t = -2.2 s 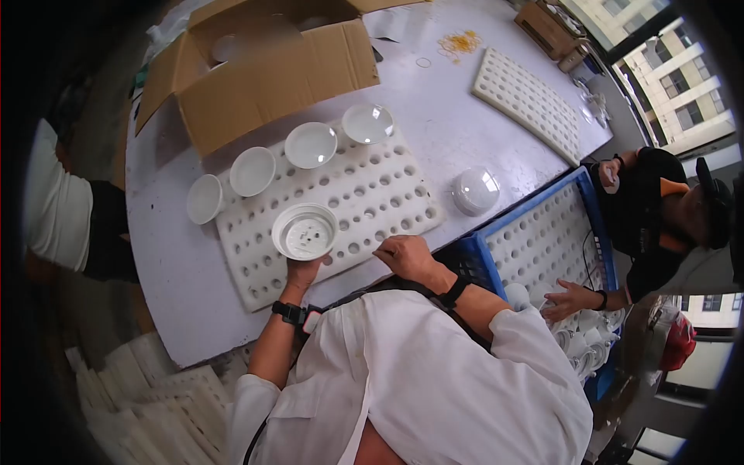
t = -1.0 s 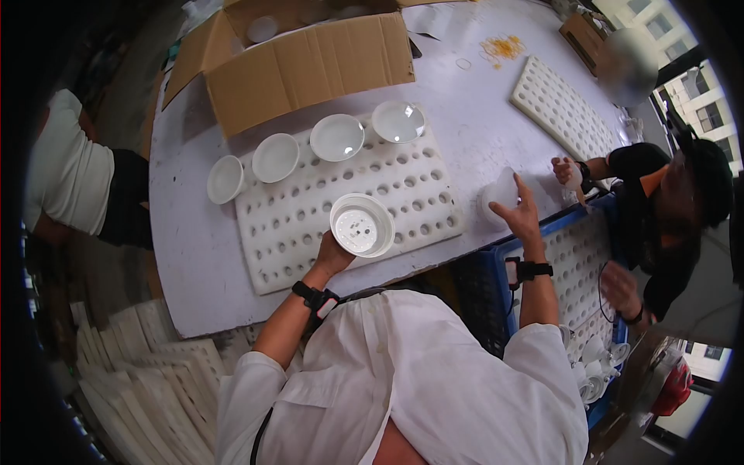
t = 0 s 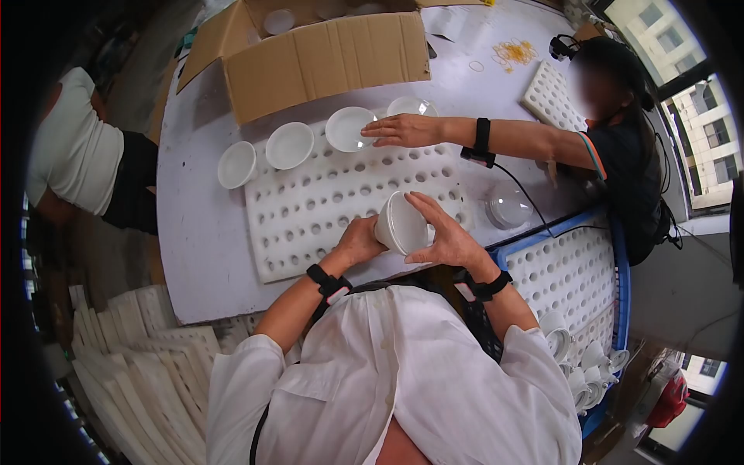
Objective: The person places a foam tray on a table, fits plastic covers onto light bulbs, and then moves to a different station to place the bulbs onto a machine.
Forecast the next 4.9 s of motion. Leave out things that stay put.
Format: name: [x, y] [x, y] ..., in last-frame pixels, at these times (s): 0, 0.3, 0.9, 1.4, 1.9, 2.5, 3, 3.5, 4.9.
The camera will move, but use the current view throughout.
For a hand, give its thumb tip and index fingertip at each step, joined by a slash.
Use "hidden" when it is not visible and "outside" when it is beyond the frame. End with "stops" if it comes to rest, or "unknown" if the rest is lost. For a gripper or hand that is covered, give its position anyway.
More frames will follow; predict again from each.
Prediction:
white light bulb body: [395, 224] [397, 223] [415, 216] [408, 219] [443, 228] [449, 230] [432, 212] [428, 213] [520, 244]
translucent plastic bulb cover: [408, 223] [406, 223] [425, 214] [418, 216] [462, 218] [472, 218] [452, 207] [450, 212] [552, 250]
white light bulb with cover: [351, 129] [351, 129] [351, 129] [351, 129] [351, 129] [350, 124] [366, 133] [486, 111] [586, 188]
left hand: [393, 247]/[388, 226] [395, 248]/[392, 229] [396, 248]/[389, 204] [401, 228]/[394, 200] [364, 158]/[368, 104] [366, 132]/[370, 90] [383, 134]/[381, 93] [509, 107]/[504, 79] [608, 196]/[604, 176]
right hand: [409, 266]/[409, 195] [407, 259]/[413, 192] [438, 213]/[424, 206] [418, 223]/[417, 203] [457, 229]/[452, 212] [464, 232]/[458, 215] [440, 223]/[450, 193] [440, 224]/[452, 193] [529, 259]/[545, 232]

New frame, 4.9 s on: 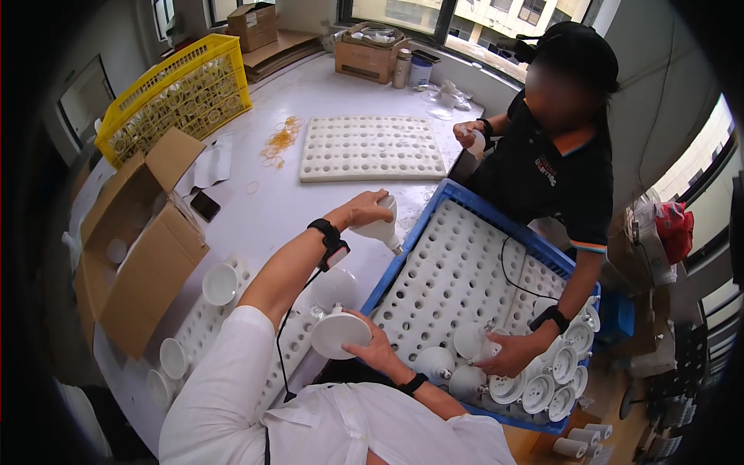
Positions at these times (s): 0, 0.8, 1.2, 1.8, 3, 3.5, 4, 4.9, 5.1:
white light bulb body: [341, 332] [279, 346] [252, 341] [215, 315] stops
translucent plastic bulb cover: [341, 336] [278, 354] [247, 353] hidden hidden hidden hidden hidden hidden
white light bulb with cover: [379, 222] [283, 265] [245, 282] [277, 288] [331, 229] [330, 233] [330, 230] [364, 185] [378, 174]
left hand: [389, 218]/[385, 196] [263, 295]/[252, 234] [227, 314]/[205, 260] [254, 311]/[254, 266] [324, 245]/[316, 203] [322, 246]/[320, 214] [322, 249]/[314, 209] [367, 194]/[366, 163] [385, 177]/[384, 150]
right hand: [344, 346]/[347, 311] [292, 359]/[274, 334] [268, 361]/[252, 335] [270, 325]/[273, 282] [317, 256]/[331, 222] [316, 261]/[328, 229] [317, 259]/[330, 226] [350, 206]/[365, 179] [367, 191]/[380, 167]

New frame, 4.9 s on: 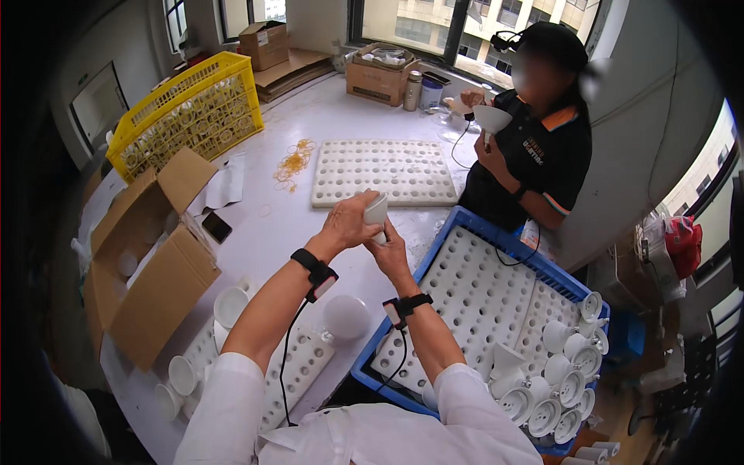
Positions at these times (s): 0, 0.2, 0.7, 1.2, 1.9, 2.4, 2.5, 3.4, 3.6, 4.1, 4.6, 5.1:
white light bulb with cover: [375, 214] [393, 200] [399, 202] [397, 200] [396, 210] [381, 236] [367, 258] [307, 433] [325, 462] outside outside outside
left hand: [378, 227]/[378, 196] [396, 209]/[395, 181] [402, 208]/[403, 187] [399, 213]/[396, 181] [399, 221]/[398, 195] [380, 239]/[361, 210] [347, 249]/[341, 236] [288, 421]/[306, 419] [307, 454]/[330, 448] outside outside outside
right hand: [362, 237]/[377, 210] [379, 222]/[392, 197] [383, 223]/[396, 201] [383, 223]/[393, 203] [382, 231]/[396, 207] [380, 254]/[400, 220] [373, 277]/[386, 241] [312, 443]/[319, 426] outside/[340, 457] outside outside outside

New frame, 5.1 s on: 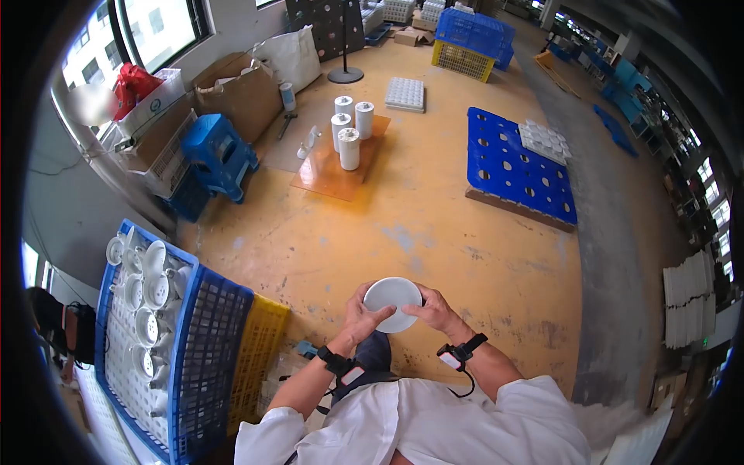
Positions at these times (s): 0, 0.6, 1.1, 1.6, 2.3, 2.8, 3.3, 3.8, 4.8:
white light bulb with cover: [393, 305] [381, 177] [401, 124] [393, 123] [382, 158] [381, 158] [373, 158] stops
orange translucent sheet: [342, 159] [342, 159] [342, 159] [342, 159] [348, 174] [348, 169] [344, 166] stops
left hand: [393, 307]/[380, 285] [382, 176]/[370, 174] [399, 125]/[389, 127] [391, 123]/[384, 129] [339, 197]/[340, 207] [329, 196]/[331, 204] [318, 192]/[318, 201] [305, 188]/[305, 198] [298, 181]/[298, 192]
right hand: [404, 308]/[397, 286] [387, 174]/[385, 170] [406, 118]/[403, 117] [393, 120]/[392, 120] [384, 157]/[381, 156] [384, 157]/[378, 155] [376, 157]/[370, 154] [373, 156]/[369, 154] [369, 157]/[366, 154]

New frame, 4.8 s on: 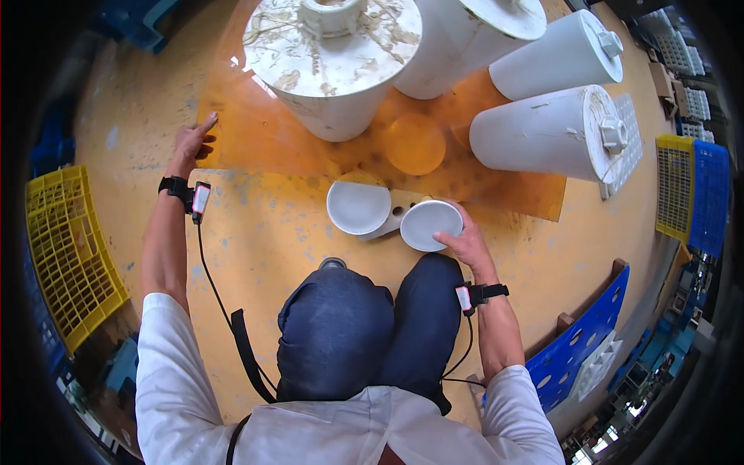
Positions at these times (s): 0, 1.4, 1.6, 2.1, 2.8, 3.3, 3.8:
white light bulb with cover: [431, 226] [415, 228] [448, 232] [461, 218] [436, 213] [435, 211] [438, 203]
orange translucent sheet: [384, 119] [389, 123] [392, 123] [389, 120] [397, 116] [400, 112] [403, 117]
left hand: [216, 112]/[211, 129] [350, 206]/[323, 183] [314, 171]/[314, 166] [322, 170]/[325, 167] [335, 163]/[338, 161] [331, 154]/[339, 154] [337, 169]/[340, 167]
right hand: [437, 233]/[445, 203] [422, 230]/[429, 211] [452, 236]/[460, 216] [469, 220]/[473, 201] [443, 213]/[450, 202] [440, 211]/[440, 209] [444, 201]/[440, 201]

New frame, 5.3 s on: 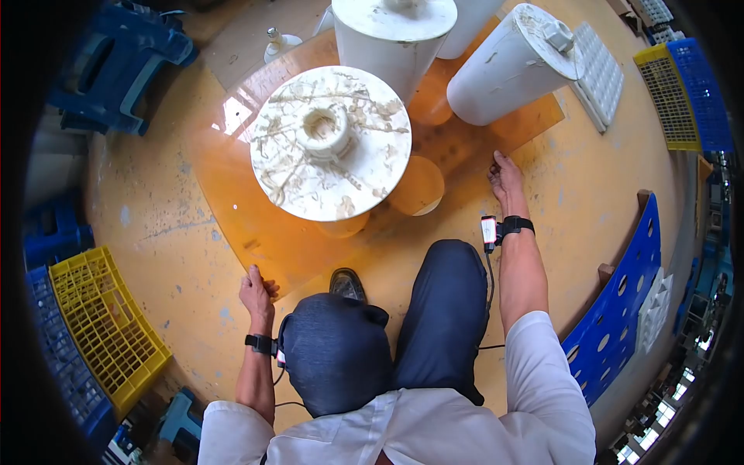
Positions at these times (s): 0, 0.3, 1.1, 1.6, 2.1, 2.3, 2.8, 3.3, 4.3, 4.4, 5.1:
orange translucent sheet: [378, 151] [377, 156] [361, 134] [361, 134] [361, 134] [361, 134] hidden hidden hidden hidden hidden
left hand: [251, 265]/[261, 277] [265, 277]/[274, 289] [251, 388]/[255, 392] outside unknown
right hand: [496, 149]/[495, 154] [495, 159]/[493, 166] [496, 231]/[495, 243] outside unknown

